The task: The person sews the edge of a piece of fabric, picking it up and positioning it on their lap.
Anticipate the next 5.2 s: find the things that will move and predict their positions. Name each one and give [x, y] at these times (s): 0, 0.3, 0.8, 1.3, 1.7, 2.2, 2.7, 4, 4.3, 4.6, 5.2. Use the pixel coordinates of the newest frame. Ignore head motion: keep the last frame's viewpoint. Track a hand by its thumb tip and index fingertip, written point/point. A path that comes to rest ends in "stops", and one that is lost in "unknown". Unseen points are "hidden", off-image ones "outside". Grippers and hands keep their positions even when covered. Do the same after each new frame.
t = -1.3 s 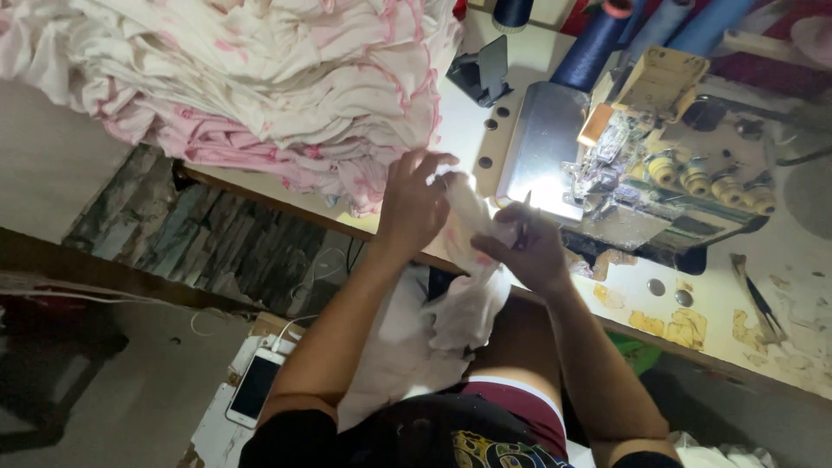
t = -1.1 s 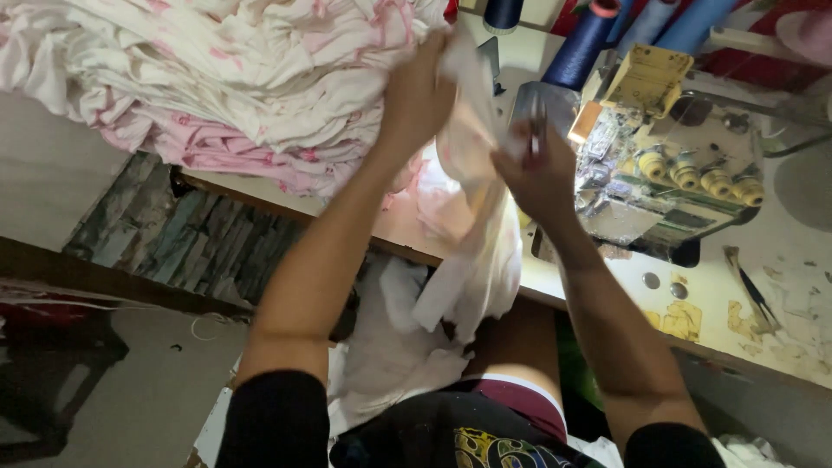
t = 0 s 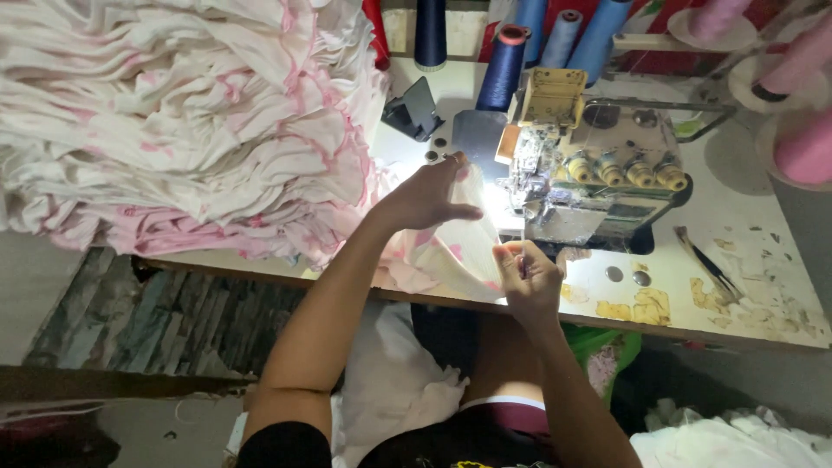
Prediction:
white and pink fabric piece: [445, 247] [460, 230] [472, 231] [473, 237] [472, 233] [467, 220] [455, 209] [455, 196] [459, 200] [457, 198] [439, 195]
small red-handled thread snips: [519, 263] [543, 239] [551, 227] [559, 234] [559, 233] [564, 238] [527, 235] [535, 268] [531, 265] [527, 259] [506, 276]
left hand: [485, 216]/[464, 162] [513, 198]/[507, 171] [509, 195]/[506, 186] [513, 198]/[512, 187] [501, 194]/[507, 174] [471, 237]/[465, 210] [502, 239]/[490, 230] [475, 213]/[489, 210] [480, 207]/[480, 212] [492, 200]/[488, 192] [514, 226]/[489, 234]
right hand: [496, 249]/[496, 255] [529, 234]/[527, 241] [530, 235]/[536, 230] [533, 237]/[537, 234] [538, 233]/[542, 228] [529, 238]/[540, 229] [501, 226]/[500, 221] [523, 244]/[520, 245] [521, 241]/[517, 241] [517, 237]/[520, 237] [493, 266]/[487, 257]

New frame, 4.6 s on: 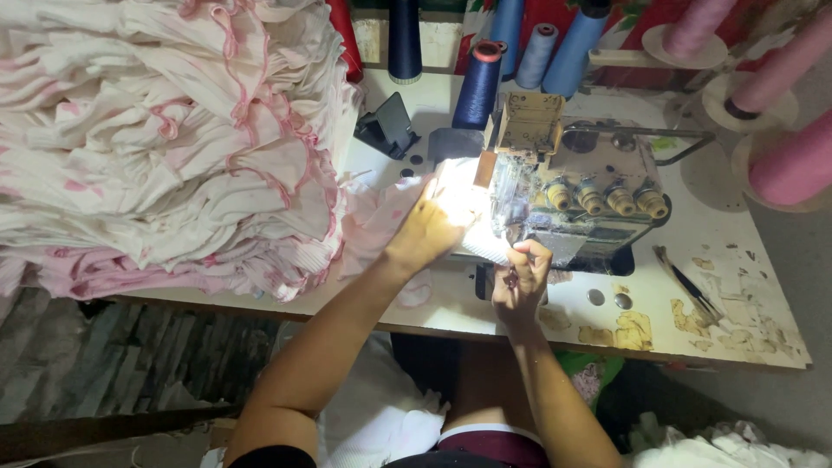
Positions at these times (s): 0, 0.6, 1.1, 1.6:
white and pink fabric piece: [439, 218] [420, 217] [428, 228] [433, 225]
small red-handled thread snips: [511, 279] [491, 300] [501, 286] [505, 279]
left hand: [474, 221]/[471, 212] [498, 252]/[472, 257] [474, 240]/[452, 235] [477, 234]/[451, 229]
right hand: [501, 257]/[503, 257] [477, 289]/[471, 279] [488, 261]/[485, 260] [493, 258]/[495, 251]

